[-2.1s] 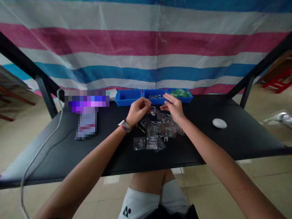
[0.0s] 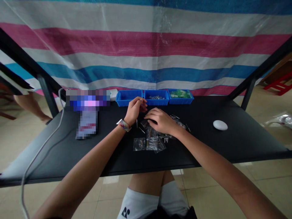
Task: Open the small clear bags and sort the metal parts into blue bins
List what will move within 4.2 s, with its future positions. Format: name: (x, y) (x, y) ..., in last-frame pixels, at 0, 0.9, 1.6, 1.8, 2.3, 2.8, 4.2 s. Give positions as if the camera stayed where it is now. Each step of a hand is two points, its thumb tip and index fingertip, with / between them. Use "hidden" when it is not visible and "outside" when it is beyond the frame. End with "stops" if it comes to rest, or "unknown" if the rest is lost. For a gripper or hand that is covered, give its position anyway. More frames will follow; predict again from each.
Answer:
thin silver metal pin: (142, 130) (142, 124) (144, 125) (147, 120) (154, 107) (153, 106) (155, 105)
left hand: (143, 100)/(146, 103) (144, 101)/(146, 105) (144, 102)/(147, 105) (145, 102)/(147, 105) (156, 108)/(153, 109) (154, 107)/(151, 107) (153, 105)/(152, 105)
right hand: (149, 121)/(143, 121) (145, 125)/(140, 125) (147, 124)/(145, 126) (147, 123)/(145, 126) (154, 108)/(156, 108) (154, 108)/(155, 106) (157, 104)/(159, 106)

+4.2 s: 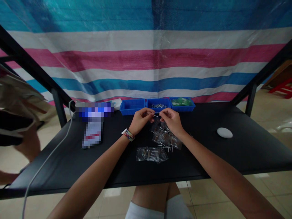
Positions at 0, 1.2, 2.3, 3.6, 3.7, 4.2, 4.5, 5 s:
thin silver metal pin: (157, 114) (161, 115) (157, 114) (157, 113) (157, 114) (166, 101) hidden hidden
right hand: (159, 112)/(161, 115) (161, 114)/(164, 115) (159, 115)/(160, 115) (160, 112)/(161, 114) (159, 113)/(161, 113) (169, 108)/(165, 106) (173, 109)/(168, 111) (173, 124)/(176, 124)

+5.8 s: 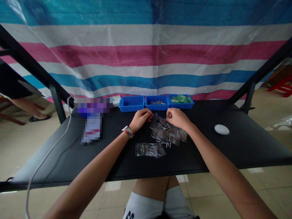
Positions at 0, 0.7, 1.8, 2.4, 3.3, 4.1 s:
thin silver metal pin: (166, 119) (166, 116) (162, 110) (157, 114) stops
left hand: (152, 114)/(152, 117) (151, 116)/(152, 117) (152, 116)/(153, 117) (157, 117)/(156, 117) stops
right hand: (168, 118)/(168, 118) (168, 116)/(166, 116) (165, 111)/(161, 112) (157, 112)/(160, 113) (156, 115)/(158, 115) (159, 113)/(160, 116)

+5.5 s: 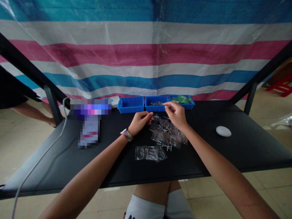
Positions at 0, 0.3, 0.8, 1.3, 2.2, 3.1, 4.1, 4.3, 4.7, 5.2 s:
thin silver metal pin: (156, 117) (155, 116) (155, 115) (155, 115) (156, 115) (155, 115) (165, 101) hidden hidden hidden
thin silver metal pin: hidden hidden hidden hidden hidden hidden hidden (172, 121) (170, 118) (158, 120)
left hand: (155, 113)/(153, 121) (155, 113)/(153, 120) (155, 114)/(154, 120) (154, 113)/(153, 120) (154, 113)/(153, 121) (154, 114)/(152, 119) (151, 112)/(152, 120) (152, 112)/(152, 120) (152, 112)/(152, 120) (158, 121)/(155, 119)
right hand: (166, 106)/(163, 106) (157, 117)/(157, 115) (157, 117)/(157, 114) (158, 117)/(157, 115) (159, 116)/(159, 116) (158, 116)/(158, 116) (167, 101)/(166, 100) (169, 105)/(167, 105) (171, 119)/(170, 120) (162, 121)/(162, 122)

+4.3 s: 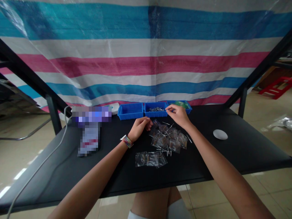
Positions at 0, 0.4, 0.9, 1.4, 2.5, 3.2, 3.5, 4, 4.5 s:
thin silver metal pin: (171, 126) (169, 124) (157, 126) (157, 124) (164, 113) hidden hidden hidden hidden
thin silver metal pin: hidden hidden hidden hidden hidden (173, 126) (168, 121) (157, 124) (159, 121)
left hand: (151, 118)/(152, 126) (151, 118)/(152, 126) (157, 127)/(154, 125) (154, 126)/(154, 125) (152, 119)/(152, 125) (152, 121)/(152, 126) (153, 122)/(153, 121) (156, 124)/(153, 128) (154, 121)/(152, 130)
right hand: (167, 111)/(165, 111) (170, 124)/(169, 125) (161, 127)/(161, 128) (160, 123)/(160, 125) (168, 114)/(168, 115) (175, 126)/(173, 126) (171, 123)/(171, 124) (161, 125)/(159, 125) (164, 122)/(164, 123)

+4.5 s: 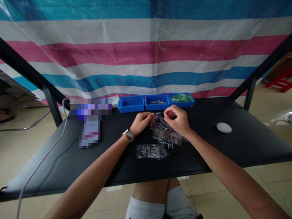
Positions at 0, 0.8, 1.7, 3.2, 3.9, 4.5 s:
thin silver metal pin: (191, 132) (191, 132) (196, 115) (157, 117) (160, 117) (159, 115)
left hand: (155, 114)/(153, 122) (156, 115)/(154, 123) (156, 116)/(154, 123) (159, 118)/(156, 117) (160, 121)/(157, 120) (158, 117)/(155, 117)
right hand: (166, 114)/(166, 116) (185, 117)/(186, 118) (197, 124)/(197, 124) (157, 118)/(159, 116) (161, 117)/(161, 116) (162, 115)/(163, 116)

